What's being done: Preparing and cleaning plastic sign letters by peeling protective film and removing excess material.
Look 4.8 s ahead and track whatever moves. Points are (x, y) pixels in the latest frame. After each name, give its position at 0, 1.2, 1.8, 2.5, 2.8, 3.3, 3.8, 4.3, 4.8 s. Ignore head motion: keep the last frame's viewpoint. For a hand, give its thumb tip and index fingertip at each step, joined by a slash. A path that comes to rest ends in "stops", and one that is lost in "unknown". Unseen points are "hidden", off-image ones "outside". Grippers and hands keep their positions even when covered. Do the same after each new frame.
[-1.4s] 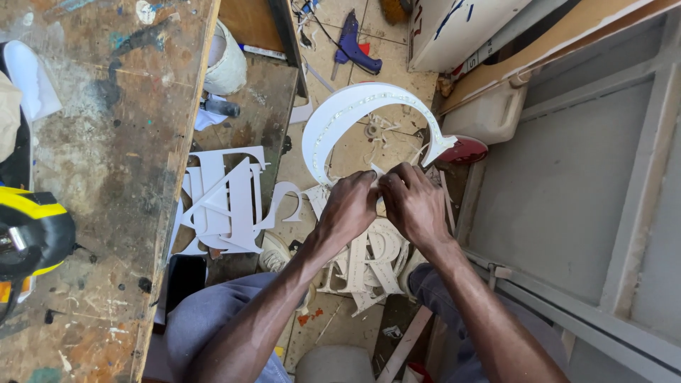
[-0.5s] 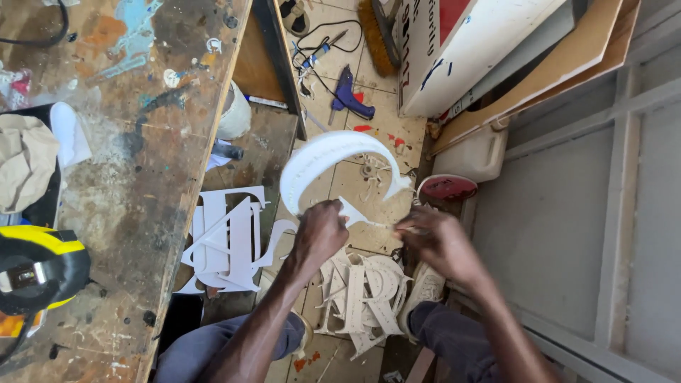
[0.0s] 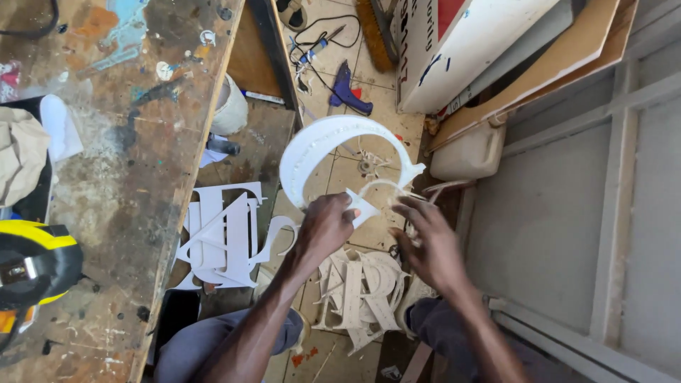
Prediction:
white LED strip: (385, 185) (366, 208) (369, 207) (372, 208) (369, 206) (371, 207) (367, 207) (370, 203) (369, 200)
left hand: (354, 216)/(352, 219) (357, 226)/(357, 234) (361, 212)/(356, 203) (364, 208)/(373, 202) (357, 207)/(365, 202) (361, 208)/(376, 197) (359, 208)/(366, 202) (359, 203)/(358, 190) (356, 197)/(361, 196)
right hand: (391, 231)/(391, 210) (381, 224)/(371, 217) (389, 225)/(374, 216) (390, 226)/(374, 215) (391, 225)/(375, 215) (392, 225)/(375, 215) (385, 227)/(370, 218) (389, 229)/(372, 220) (377, 221)/(367, 212)

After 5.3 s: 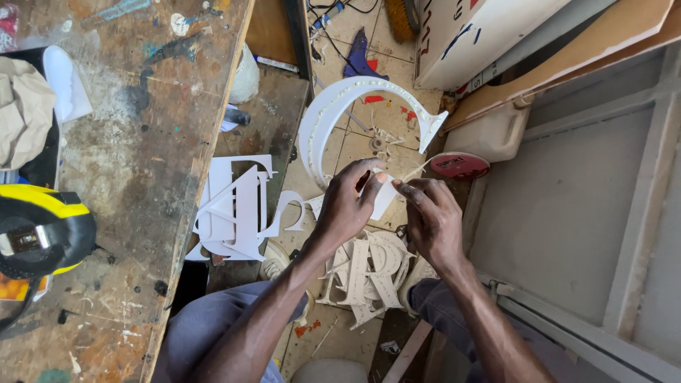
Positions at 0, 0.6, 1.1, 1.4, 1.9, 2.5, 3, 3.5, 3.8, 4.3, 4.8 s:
white plastic letter G: (365, 148) (347, 150) (345, 164) (349, 171) (350, 205) (341, 190) (337, 201) (346, 203) (346, 208) stops
white LED strip: (400, 179) (404, 181) (408, 182) (407, 184) (405, 194) (411, 184) (405, 183) (392, 198) (391, 205) stops
left hand: (381, 174)/(384, 167) (379, 175)/(375, 169) (387, 183)/(386, 170) (386, 187)/(388, 183) (393, 208)/(401, 205) (393, 193)/(399, 190) (386, 198)/(388, 204) (384, 202)/(384, 205) (384, 209)/(383, 213) (382, 213)/(380, 214) (380, 207)/(379, 208)
right hand: (414, 196)/(394, 187) (406, 191)/(406, 185) (409, 191)/(408, 178) (406, 195)/(401, 184) (407, 208)/(397, 205) (417, 196)/(408, 188) (424, 188)/(418, 179) (425, 202)/(429, 195) (405, 223)/(426, 211) (404, 210)/(409, 214) (397, 209)/(420, 201)

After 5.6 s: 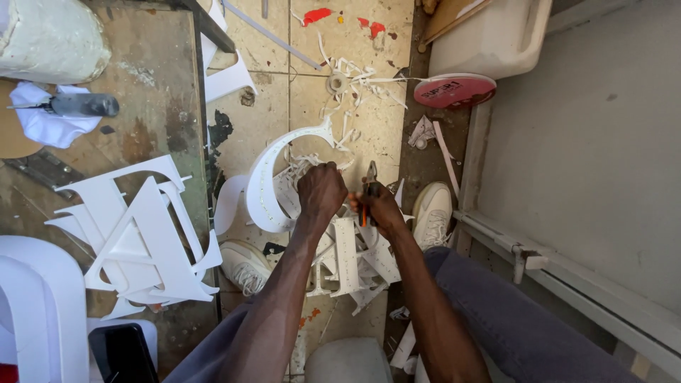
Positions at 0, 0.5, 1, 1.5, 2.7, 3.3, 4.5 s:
white plastic letter G: (295, 179) (296, 183) (294, 189) (288, 187) (293, 181) (278, 232) (289, 207)
white LED strip: (347, 164) (346, 169) (350, 164) (346, 178) (356, 164) (380, 190) (384, 161)
pliers with orange and black handles: (368, 191) (353, 185) (361, 174) (368, 191) (375, 179) (396, 203) (419, 197)
left hand: (336, 175)/(333, 179) (338, 175)/(333, 175) (334, 176)/(340, 170) (326, 177)/(330, 176) (353, 176)/(361, 165) (367, 222)/(378, 202) (365, 192)/(380, 183)
right hand: (355, 193)/(359, 180) (342, 179)/(342, 174) (349, 177)/(352, 172) (368, 204)/(367, 182) (383, 208)/(367, 170) (407, 245)/(387, 190) (397, 238)/(396, 178)

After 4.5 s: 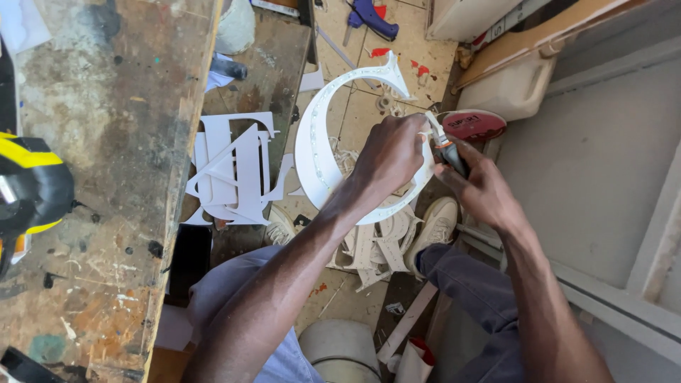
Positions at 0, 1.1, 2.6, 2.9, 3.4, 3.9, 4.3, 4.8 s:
white plastic letter G: (362, 144) (357, 135) (365, 230) (371, 227) stops
white LED strip: (431, 121) (446, 108) (485, 117) (456, 139) (363, 121) (423, 130) (425, 101) (382, 118)
pliers with orange and black handles: (447, 149) (487, 123) (505, 124) (475, 139) (436, 178) (436, 164) (437, 153) (437, 141)
left hand: (415, 139)/(424, 137) (416, 136)/(430, 122) (402, 250)/(410, 242) (427, 171)/(422, 122) (360, 106)/(367, 111) (423, 144)/(410, 127) (376, 141)/(364, 131) (355, 127)/(339, 107)
right hand: (429, 170)/(433, 139) (458, 143)/(462, 129) (488, 135)/(486, 124) (462, 159)/(462, 150) (444, 192)/(441, 180) (421, 134)/(418, 132) (429, 99)/(418, 98) (384, 117)/(376, 116)

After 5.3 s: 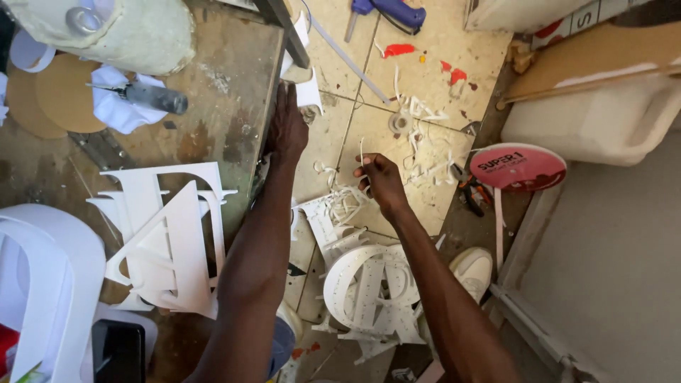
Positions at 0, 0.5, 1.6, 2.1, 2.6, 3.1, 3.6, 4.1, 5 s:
white LED strip: (362, 154) (359, 142) (338, 161) (376, 141) (319, 180) (348, 134) (355, 137) (363, 149) (395, 171)
white plastic letter R: (303, 87) (326, 141) (437, 109) stops
white plastic letter S: (270, 223) (270, 223) (270, 223) (270, 223) (270, 223) (270, 223) (270, 223) (270, 223) (315, 199)
white plastic letter H: hidden hidden (289, 146) (320, 140) (329, 139) (357, 162) (374, 153) stops
white plastic letter A: hidden hidden hidden (289, 77) (289, 77) (289, 77) (281, 85) (305, 134) (355, 158)
left hand: (303, 115)/(294, 86) (339, 138)/(329, 129) (312, 178)/(310, 161) (364, 188)/(371, 177) (325, 192)/(308, 180) (327, 137)/(311, 120) (294, 129)/(288, 114) (333, 183)/(332, 178) (325, 225)/(340, 204)
right hand: (366, 158)/(358, 158) (362, 141)/(352, 141) (340, 165)/(329, 167) (385, 142)/(375, 141) (338, 185)/(334, 180) (360, 135)/(352, 138) (365, 140)/(352, 140) (367, 148)/(355, 149) (402, 182)/(394, 179)

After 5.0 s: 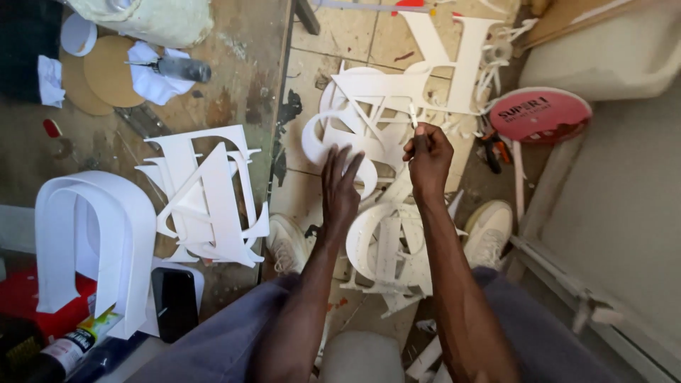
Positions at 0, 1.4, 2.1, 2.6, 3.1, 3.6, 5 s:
white LED strip: (414, 119) (464, 206) (529, 154) outside outside outside (680, 130)
white plastic letter S: (338, 152) hidden (362, 142) (360, 145) (420, 104) (448, 150) (522, 56)
left hand: (349, 178)/(363, 156) (409, 139)/(446, 115) (518, 152)/(550, 129) (351, 148)/(364, 132) (406, 91)/(441, 126) (428, 174)/(464, 175) (345, 110)/outside
right hand: (421, 129)/(413, 128) outside (526, 182)/(514, 202) outside outside (680, 155)/(609, 167) (624, 150)/(596, 180)

